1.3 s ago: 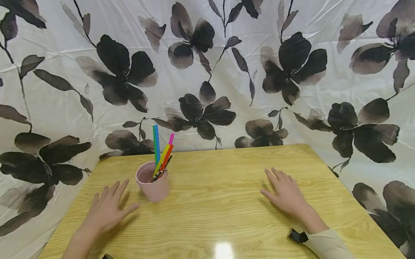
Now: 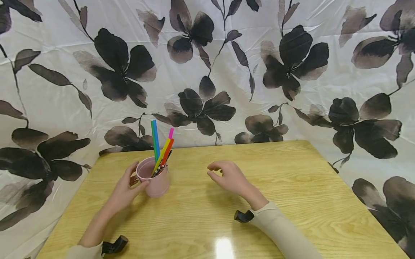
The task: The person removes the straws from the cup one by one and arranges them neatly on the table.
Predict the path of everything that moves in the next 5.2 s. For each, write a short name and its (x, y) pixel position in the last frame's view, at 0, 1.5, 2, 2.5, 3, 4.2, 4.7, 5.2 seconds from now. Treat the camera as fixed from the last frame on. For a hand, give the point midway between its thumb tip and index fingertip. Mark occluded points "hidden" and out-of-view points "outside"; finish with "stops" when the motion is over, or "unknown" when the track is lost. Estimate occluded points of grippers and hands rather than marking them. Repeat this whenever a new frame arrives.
red straw: (166, 155) (166, 155) (166, 155) (168, 157) (184, 130) (202, 158) (201, 171) (197, 178)
right hand: (201, 171) (167, 153) (165, 158) (164, 153) (188, 117) (196, 133) (194, 146) (190, 153)

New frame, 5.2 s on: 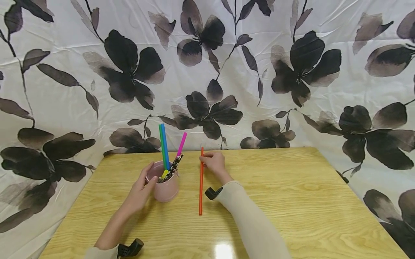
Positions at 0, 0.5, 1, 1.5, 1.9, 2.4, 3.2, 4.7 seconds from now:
right hand: (195, 156) (194, 161) (192, 161) (190, 160) (191, 160) (191, 159) (192, 153) (173, 154)

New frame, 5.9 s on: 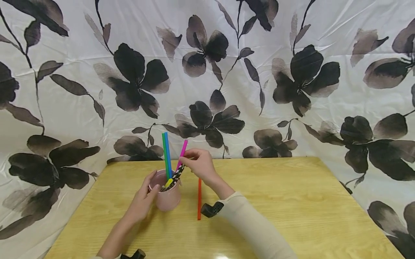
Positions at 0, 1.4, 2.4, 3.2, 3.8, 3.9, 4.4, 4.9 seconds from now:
pink straw: (181, 158) (211, 150) (211, 172) (210, 186) (209, 190) stops
right hand: (176, 156) (205, 125) (203, 148) (202, 162) (202, 168) stops

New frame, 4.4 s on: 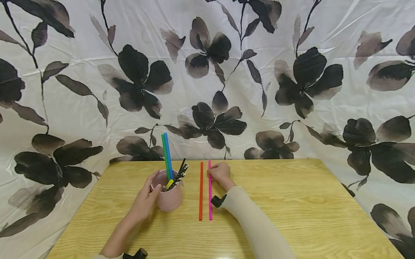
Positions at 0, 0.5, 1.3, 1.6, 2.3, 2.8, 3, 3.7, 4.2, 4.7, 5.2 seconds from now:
right hand: (203, 169) (203, 171) (203, 171) (203, 171) (203, 171) (203, 171) (203, 171) (202, 166) (191, 169) (171, 180) (159, 185)

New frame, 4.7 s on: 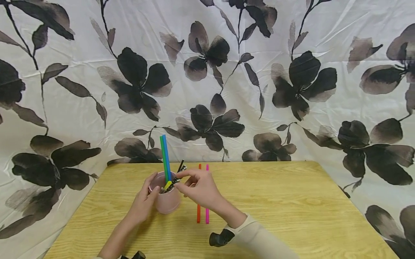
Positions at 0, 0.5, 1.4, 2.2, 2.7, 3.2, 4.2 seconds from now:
yellow straw: (168, 186) (167, 185) (176, 179) (208, 169) (209, 177) (213, 180) (218, 193)
right hand: (170, 181) (158, 186) (174, 173) (209, 146) (211, 146) (214, 149) (211, 161)

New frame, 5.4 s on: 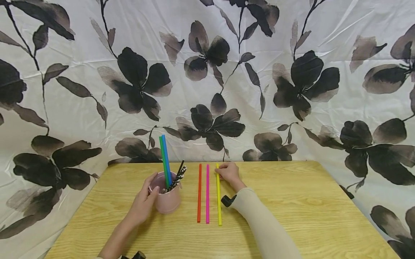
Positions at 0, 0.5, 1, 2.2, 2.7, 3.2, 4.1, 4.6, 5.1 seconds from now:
right hand: (211, 168) (211, 168) (211, 169) (211, 169) (211, 169) (211, 169) (211, 165) (188, 151) (169, 149)

